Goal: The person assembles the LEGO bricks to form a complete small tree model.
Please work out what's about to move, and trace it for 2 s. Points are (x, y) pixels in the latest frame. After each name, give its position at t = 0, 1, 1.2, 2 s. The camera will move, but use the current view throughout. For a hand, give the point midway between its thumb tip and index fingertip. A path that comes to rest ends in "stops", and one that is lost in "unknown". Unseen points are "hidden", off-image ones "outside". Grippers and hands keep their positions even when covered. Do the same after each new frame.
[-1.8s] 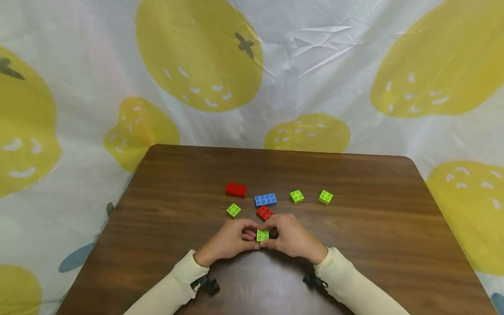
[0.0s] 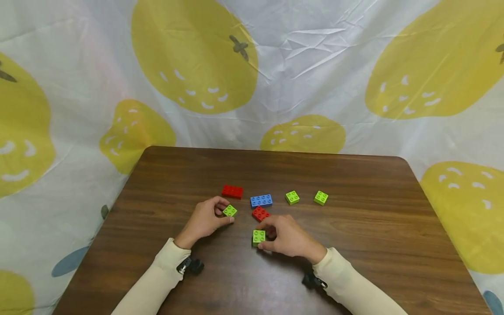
lime green square brick: (230, 211) (238, 214) (243, 217) (259, 232)
left hand: (236, 209) (243, 211) (248, 214) (263, 228)

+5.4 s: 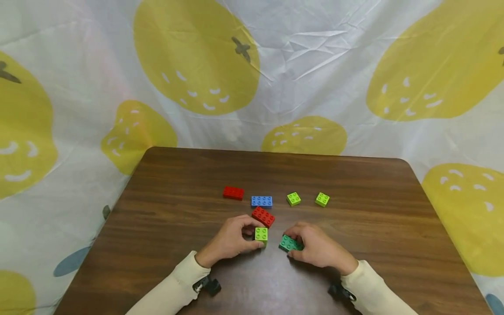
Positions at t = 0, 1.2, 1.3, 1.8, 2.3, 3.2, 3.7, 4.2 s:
dark green rectangular brick: (291, 245) (282, 229) (280, 230) (273, 232) stops
left hand: (267, 232) (264, 230) (264, 230) (263, 230) (263, 231) (263, 231) (264, 230) (259, 220)
right hand: (287, 240) (276, 225) (273, 225) (267, 227) stops

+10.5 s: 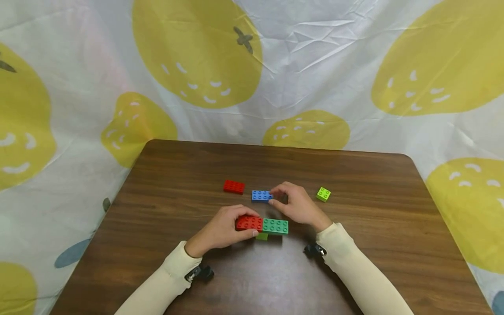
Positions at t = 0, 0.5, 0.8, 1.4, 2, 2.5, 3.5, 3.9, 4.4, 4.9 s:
blue rectangular brick: (262, 196) (262, 196) (262, 196) (264, 197) (268, 200) (271, 212) (269, 222) stops
right hand: (271, 196) (267, 194) (265, 194) (267, 195) (272, 199) (275, 210) (265, 218) stops

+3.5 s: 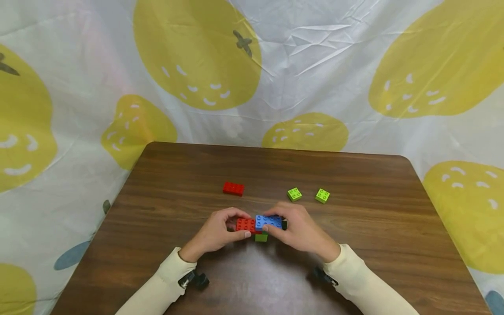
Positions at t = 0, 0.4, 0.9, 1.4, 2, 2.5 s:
left hand: (253, 222) (254, 222) (255, 222) (255, 222) (254, 221) (249, 205)

